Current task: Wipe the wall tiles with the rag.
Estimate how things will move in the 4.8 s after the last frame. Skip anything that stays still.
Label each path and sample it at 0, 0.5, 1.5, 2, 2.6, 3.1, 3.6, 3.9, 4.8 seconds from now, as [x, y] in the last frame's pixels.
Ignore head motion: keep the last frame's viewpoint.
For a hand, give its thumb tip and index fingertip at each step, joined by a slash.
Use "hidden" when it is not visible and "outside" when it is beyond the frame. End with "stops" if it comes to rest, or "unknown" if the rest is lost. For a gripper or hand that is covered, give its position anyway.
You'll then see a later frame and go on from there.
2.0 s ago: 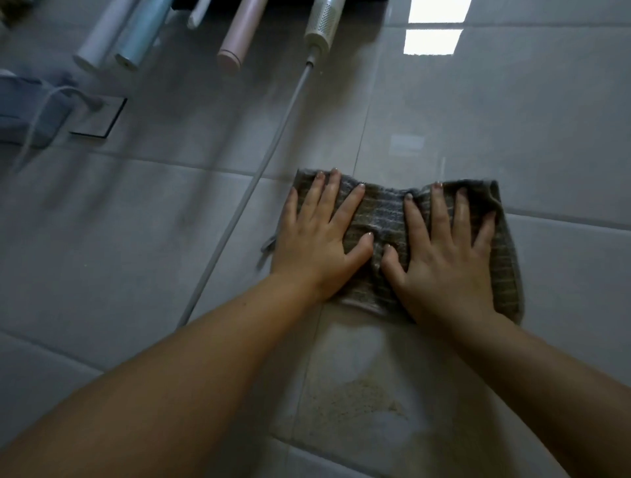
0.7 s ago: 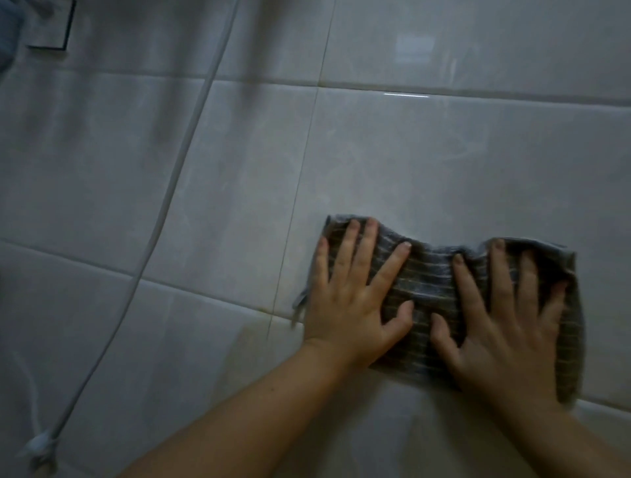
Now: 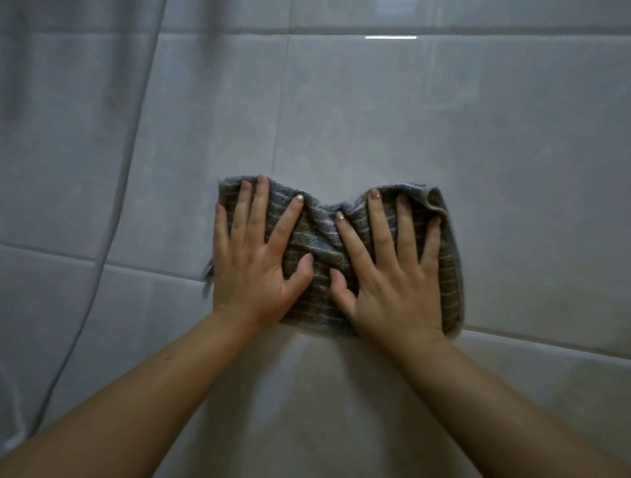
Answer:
grey striped rag: [333, 260] [502, 275] outside outside outside [502, 368] [335, 312] [312, 378] [323, 410]
left hand: [306, 253]/[294, 196] [458, 266]/[457, 202] [627, 238]/[622, 164] outside [622, 331]/[627, 268] [445, 350]/[441, 292] [299, 304]/[279, 253] [278, 372]/[255, 326] [290, 398]/[272, 346]
right hand: [340, 265]/[349, 211] [502, 275]/[529, 214] outside outside outside [495, 367]/[511, 305] [332, 322]/[333, 267] [311, 393]/[312, 338] [320, 418]/[320, 367]

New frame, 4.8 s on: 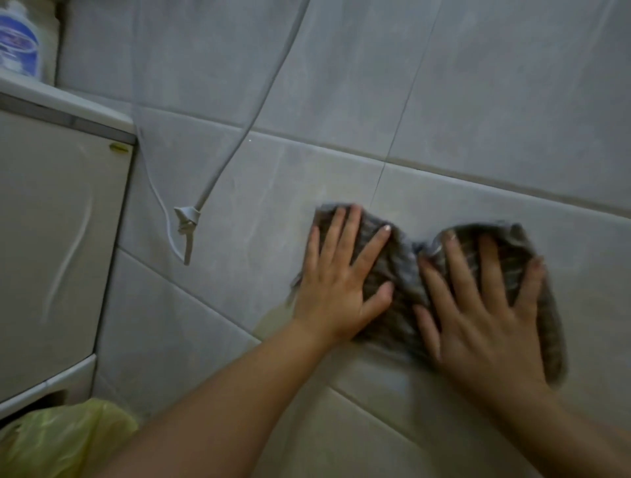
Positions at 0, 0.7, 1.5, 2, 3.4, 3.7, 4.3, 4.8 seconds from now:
grey striped rag: [426, 294] [370, 311] [347, 348] [359, 350] [612, 434] outside outside outside
left hand: [389, 280]/[383, 224] [346, 302]/[330, 255] [319, 343]/[301, 299] [329, 330]/[311, 285] [564, 413]/[557, 338] outside/[629, 240] outside outside
right hand: [423, 298]/[433, 250] [374, 326]/[377, 278] [347, 362]/[349, 315] [352, 354]/[358, 307] [618, 449]/outside outside outside outside

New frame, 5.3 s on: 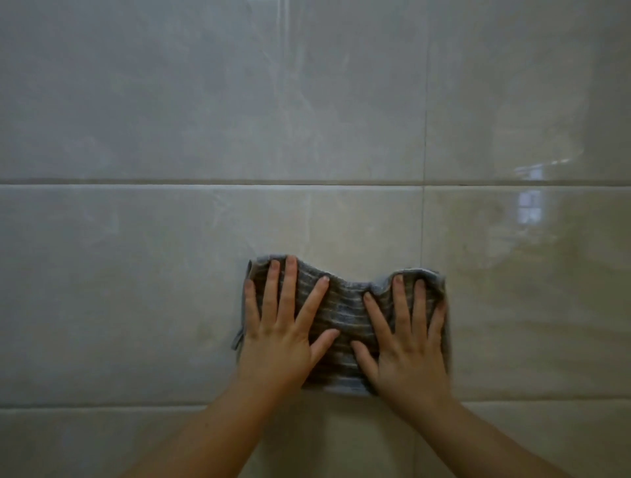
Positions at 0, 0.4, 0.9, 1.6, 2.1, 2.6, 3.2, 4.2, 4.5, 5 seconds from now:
grey striped rag: [345, 329] [352, 265] [286, 333] [241, 392] [381, 337] [380, 344] [379, 273] [456, 291] [505, 231] [534, 245]
left hand: [332, 326]/[319, 272] [335, 274]/[315, 216] [265, 334]/[249, 284] [234, 393]/[204, 346] [366, 340]/[344, 288] [367, 359]/[347, 289] [367, 273]/[343, 220] [445, 284]/[432, 232] [499, 224]/[472, 176] [535, 241]/[509, 191]
right hand: [356, 336]/[370, 285] [356, 278]/[373, 224] [293, 341]/[308, 293] [261, 396]/[261, 348] [393, 340]/[404, 290] [397, 366]/[404, 307] [396, 277]/[417, 230] [468, 291]/[486, 244] [523, 229]/[545, 182] [551, 244]/[576, 198]

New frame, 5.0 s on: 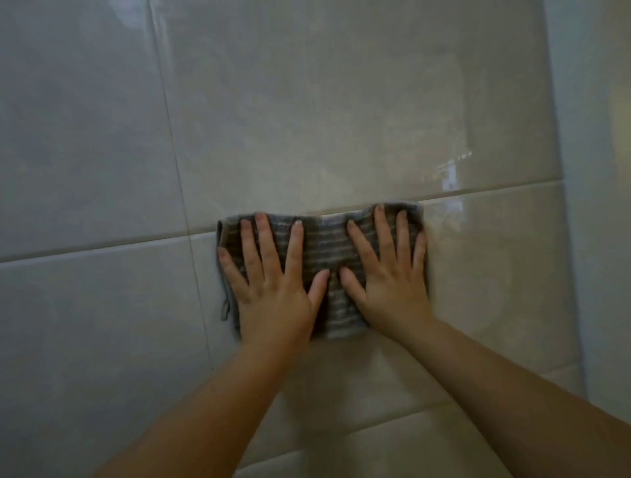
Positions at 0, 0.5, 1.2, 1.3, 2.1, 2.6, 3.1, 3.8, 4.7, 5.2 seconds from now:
grey striped rag: [325, 273] [366, 275] [431, 256] [444, 294] [502, 279] [467, 323] [315, 373] [325, 424] [493, 354] [338, 424]
left hand: [323, 269]/[292, 222] [363, 273]/[340, 227] [436, 260]/[416, 215] [444, 293]/[430, 248] [515, 279]/[513, 235] [468, 331]/[467, 284] [306, 379]/[297, 330] [327, 429]/[314, 381] [493, 362]/[494, 319] [325, 437]/[334, 389]
right hand: [345, 268]/[357, 220] [380, 277]/[389, 229] [451, 260]/[473, 219] [456, 289]/[482, 249] [516, 275]/[537, 242] [484, 326]/[507, 293] [336, 367]/[353, 325] [345, 421]/[338, 381] [512, 354]/[541, 328] [361, 423]/[377, 381]

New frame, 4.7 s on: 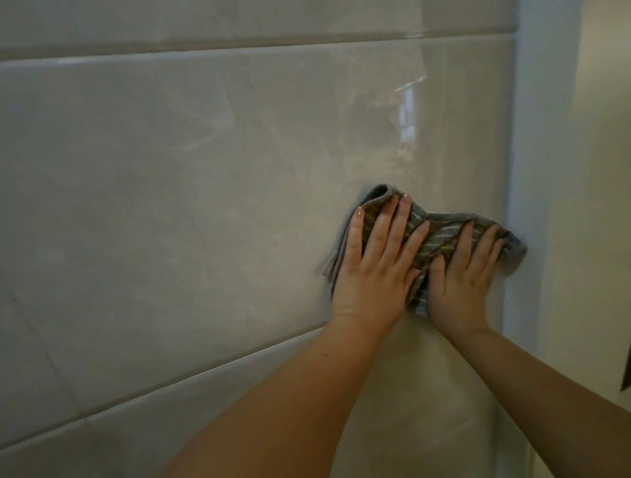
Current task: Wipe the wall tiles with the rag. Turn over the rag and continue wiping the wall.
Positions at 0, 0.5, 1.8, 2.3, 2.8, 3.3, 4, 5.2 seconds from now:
grey striped rag: [416, 256] [229, 348] outside outside outside outside outside outside
left hand: [414, 263]/[419, 214] [212, 363]/[223, 310] outside outside outside outside outside outside
right hand: [436, 255]/[469, 225] [258, 343]/[280, 295] outside outside outside outside outside outside

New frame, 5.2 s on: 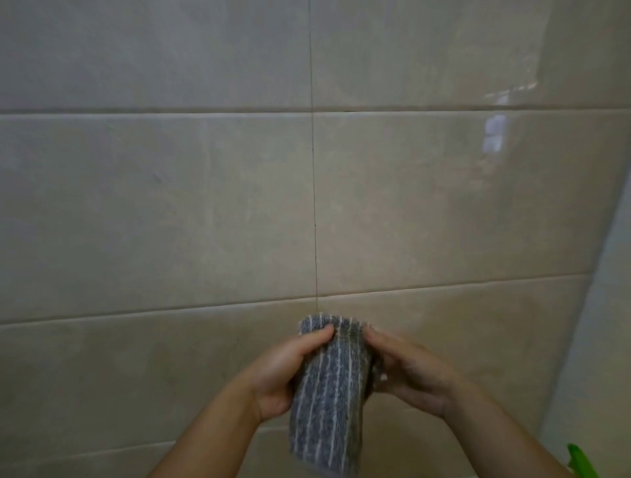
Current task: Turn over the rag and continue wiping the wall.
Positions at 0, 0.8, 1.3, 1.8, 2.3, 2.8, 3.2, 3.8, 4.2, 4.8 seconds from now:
grey striped rag: [332, 389] [356, 287] [351, 141] [364, 152] [356, 132] [376, 165] [465, 162] [500, 174] [563, 167] [597, 194]
left hand: [341, 338]/[351, 353] [360, 238]/[370, 212] [270, 203]/[261, 133] [272, 211]/[258, 136] [271, 212]/[259, 134] [281, 213]/[268, 140] [285, 213]/[270, 139] [339, 204]/[335, 133] [386, 197]/[373, 135] [407, 207]/[404, 149]
right hand: [347, 343]/[339, 334] [384, 258]/[358, 266] [316, 140]/[332, 105] [325, 161]/[339, 122] [317, 145]/[326, 102] [343, 167]/[358, 127] [437, 149]/[464, 120] [479, 152]/[509, 136] [550, 147]/[576, 139] [585, 173]/[614, 167]

